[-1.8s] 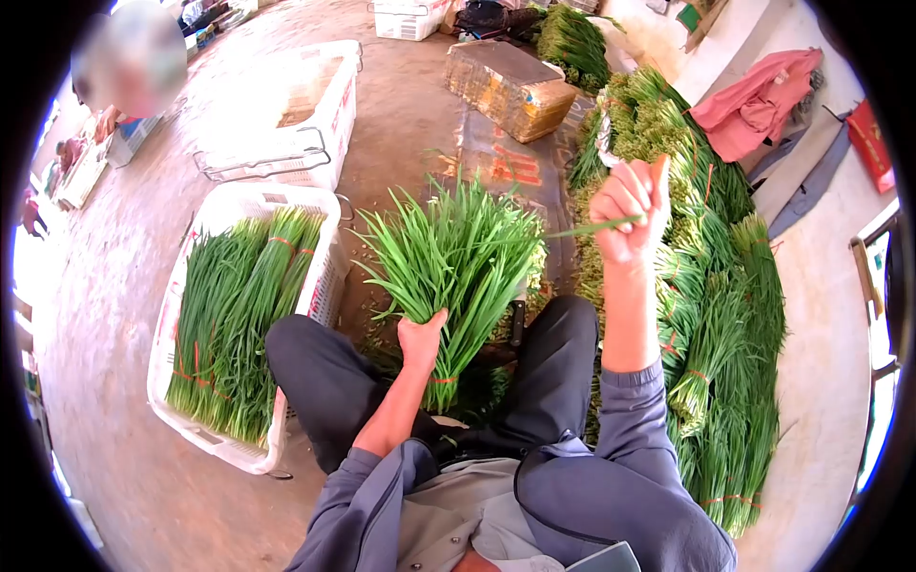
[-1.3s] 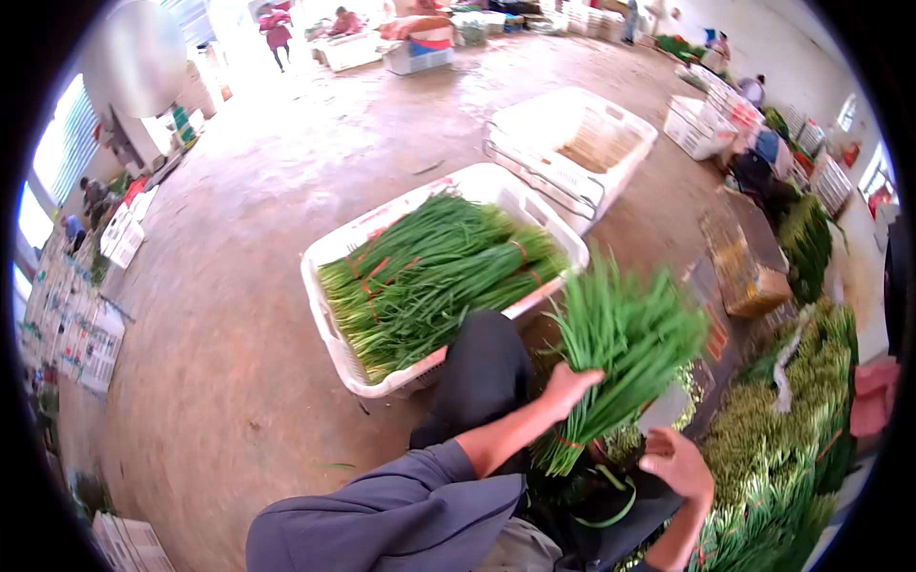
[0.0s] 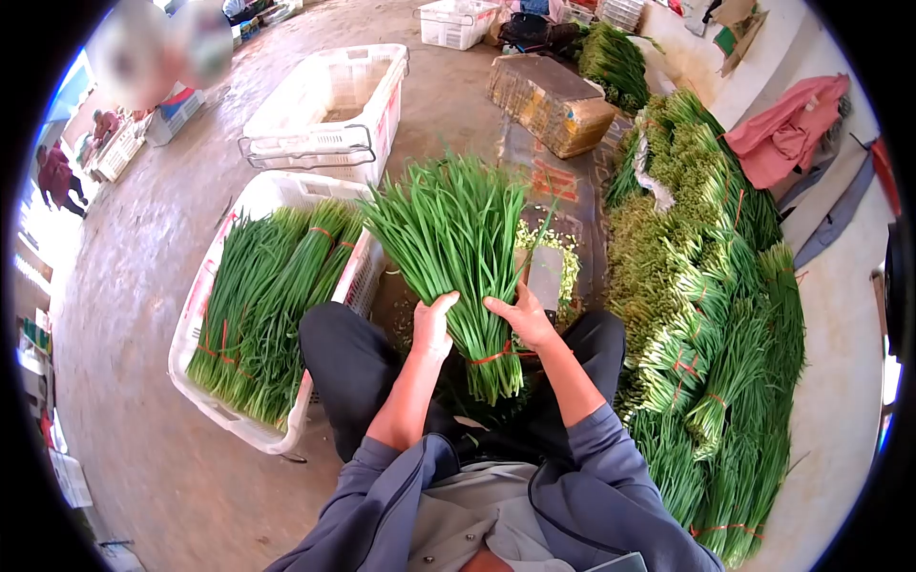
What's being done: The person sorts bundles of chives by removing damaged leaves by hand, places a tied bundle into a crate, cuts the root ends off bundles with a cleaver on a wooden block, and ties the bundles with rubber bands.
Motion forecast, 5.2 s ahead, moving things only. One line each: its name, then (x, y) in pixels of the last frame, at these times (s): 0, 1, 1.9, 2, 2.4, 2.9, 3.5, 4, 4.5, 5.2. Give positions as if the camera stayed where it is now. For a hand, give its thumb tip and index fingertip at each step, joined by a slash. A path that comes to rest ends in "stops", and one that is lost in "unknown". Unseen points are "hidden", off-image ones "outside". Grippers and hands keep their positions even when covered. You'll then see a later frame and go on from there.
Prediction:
chive bundle tied with a red band: (461, 269) (431, 273) (423, 269) (419, 266) (434, 262) (445, 280) (467, 274) (473, 274) (485, 288) (483, 299)
left hand: (453, 294)/(452, 280) (425, 282)/(425, 270) (410, 278)/(413, 265) (411, 278)/(414, 262) (415, 281)/(423, 258) (410, 277)/(435, 262) (452, 298)/(449, 283) (459, 301)/(458, 283) (479, 314)/(474, 293) (483, 316)/(477, 293)
right hand: (487, 299)/(495, 282) (521, 321)/(519, 317) (530, 274)/(530, 276) (509, 278)/(508, 278) (590, 167)/(586, 165) (476, 321)/(470, 291) (477, 300)/(493, 271) (495, 301)/(499, 282) (487, 237)/(487, 226) (482, 251)/(479, 252)

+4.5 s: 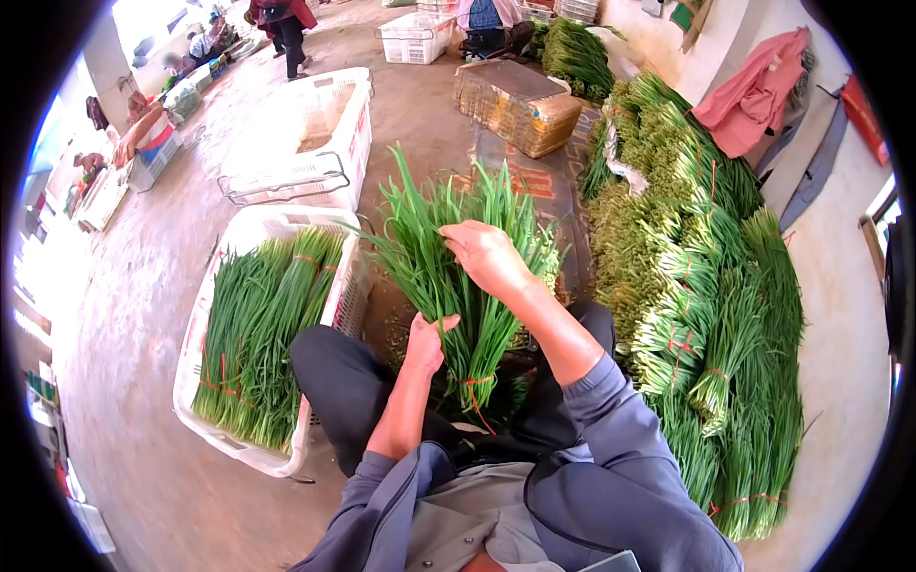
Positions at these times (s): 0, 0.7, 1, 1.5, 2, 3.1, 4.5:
chive bundle tied with a red band: (461, 293) (460, 304) (455, 299) (461, 298) (465, 294) (448, 290) (427, 302)
left hand: (458, 319)/(451, 300) (462, 321)/(454, 298) (460, 320)/(447, 298) (462, 317)/(452, 299) (466, 320)/(457, 301) (450, 312)/(439, 294) (414, 298)/(418, 292)
right hand: (449, 243)/(448, 232) (444, 256)/(442, 258) (440, 240)/(436, 255) (418, 257)/(418, 261) (429, 233)/(419, 219) (445, 336)/(441, 340) (466, 439)/(471, 433)

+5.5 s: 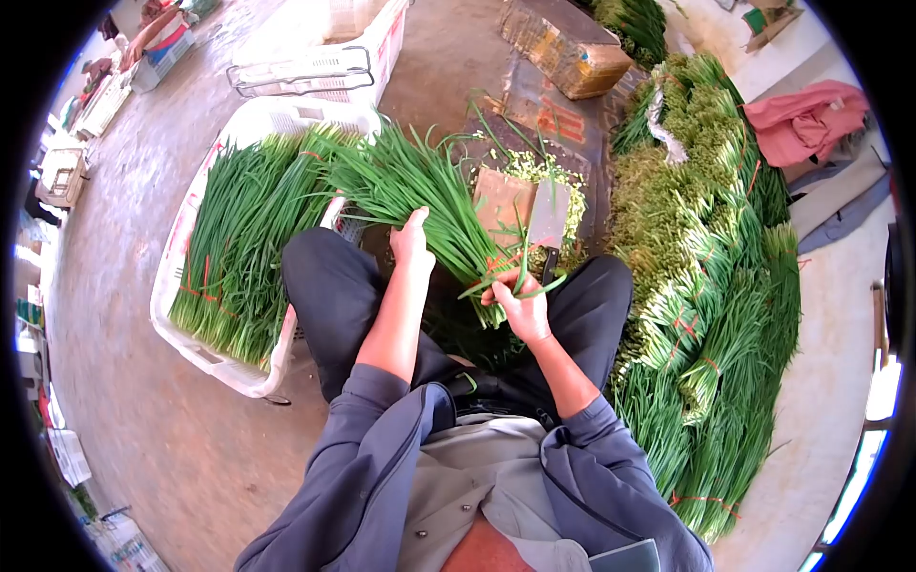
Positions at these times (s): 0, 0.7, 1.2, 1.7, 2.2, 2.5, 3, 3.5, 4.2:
chive bundle tied with a red band: (432, 217) (438, 223) (451, 218) (457, 220) stops
left hand: (426, 209)/(414, 202) (430, 214)/(415, 205) (437, 220)/(419, 231) (477, 249)/(444, 232) (474, 250)/(443, 229) (478, 248)/(445, 227) (477, 248)/(442, 231) (478, 246)/(443, 229) (472, 241)/(440, 227)
right hand: (496, 283)/(496, 281) (468, 295)/(482, 280) (490, 273)/(492, 272) (487, 271)/(492, 268) (508, 291)/(509, 291) (502, 337)/(509, 336) (492, 317)/(498, 315) (479, 314)/(486, 323) (530, 446)/(536, 446)

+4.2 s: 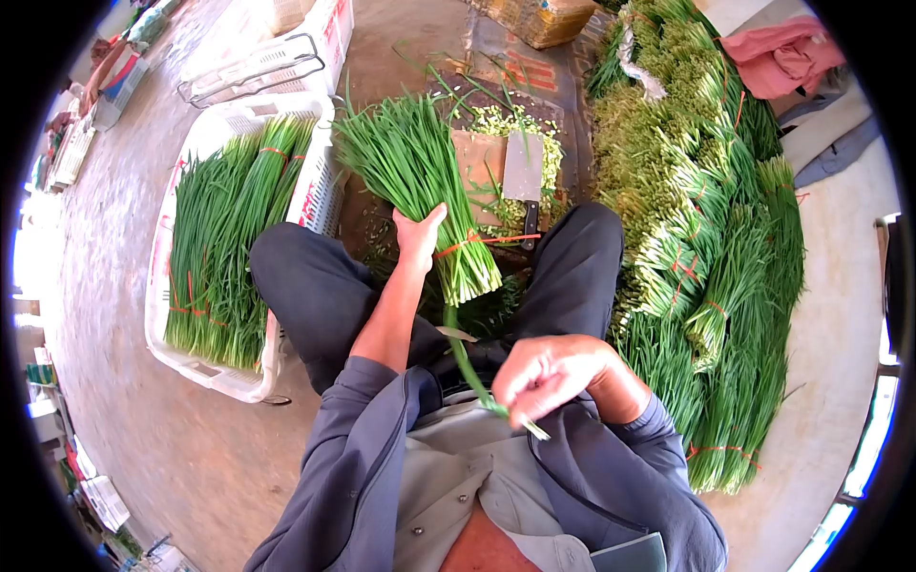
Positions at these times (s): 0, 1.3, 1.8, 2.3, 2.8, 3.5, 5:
chive bundle tied with a red band: (424, 193) (423, 189) (424, 192) (424, 192) (427, 190) (439, 158) (429, 174)
left hand: (443, 206)/(409, 198) (451, 207)/(411, 195) (448, 211)/(408, 196) (449, 209)/(414, 192) (445, 211)/(407, 195) (445, 200)/(442, 176) (412, 191)/(406, 177)
right hand: (515, 424)/(523, 423) (459, 257)/(467, 251) (511, 225)/(508, 224) (458, 251)/(455, 233) (489, 254)/(493, 254) (476, 197)/(485, 178) (455, 210)/(467, 204)

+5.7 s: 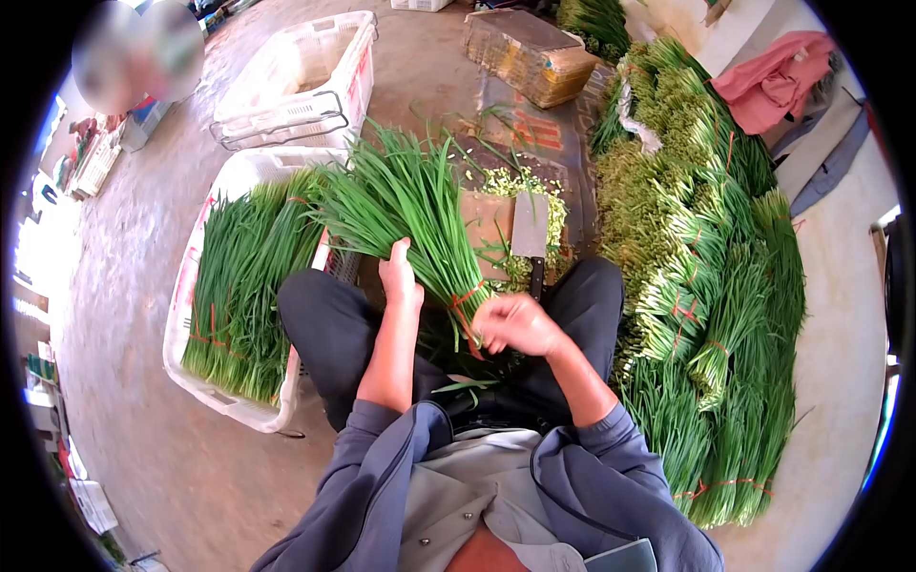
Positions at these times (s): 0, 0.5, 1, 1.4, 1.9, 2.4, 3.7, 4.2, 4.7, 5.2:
chive bundle tied with a red band: (418, 236) (427, 237) (414, 236) (433, 242) (456, 242) (453, 237) (470, 233) (465, 225) (483, 230) (485, 237)
right hand: (478, 326)/(477, 328) (495, 297)/(500, 292) (586, 397)/(568, 382) (449, 286)/(452, 251) (452, 298)/(477, 255) (475, 287)/(495, 262) (480, 165)/(482, 153) (484, 297)/(463, 289) (447, 113)/(459, 135) (457, 118)/(458, 129)

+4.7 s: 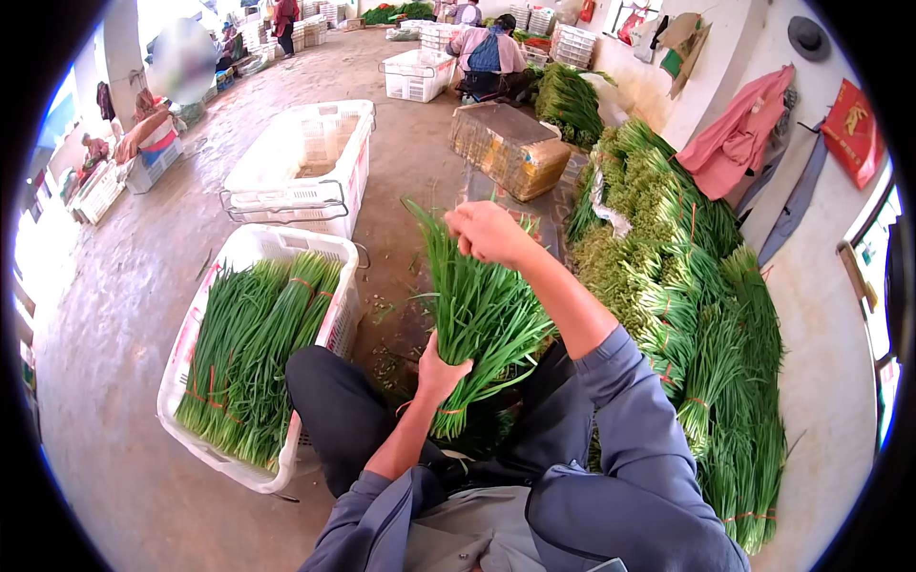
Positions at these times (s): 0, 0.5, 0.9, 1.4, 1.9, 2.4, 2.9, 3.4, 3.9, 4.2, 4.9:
right hand: (447, 218)/(455, 237) (455, 222)/(454, 231) (434, 237)/(438, 244) (470, 300)/(470, 293) (471, 290)/(472, 292) (432, 331)/(431, 335) (482, 252)/(485, 251) (497, 245)/(493, 238) (491, 231)/(490, 231) (467, 239)/(469, 243) (483, 205)/(476, 209)

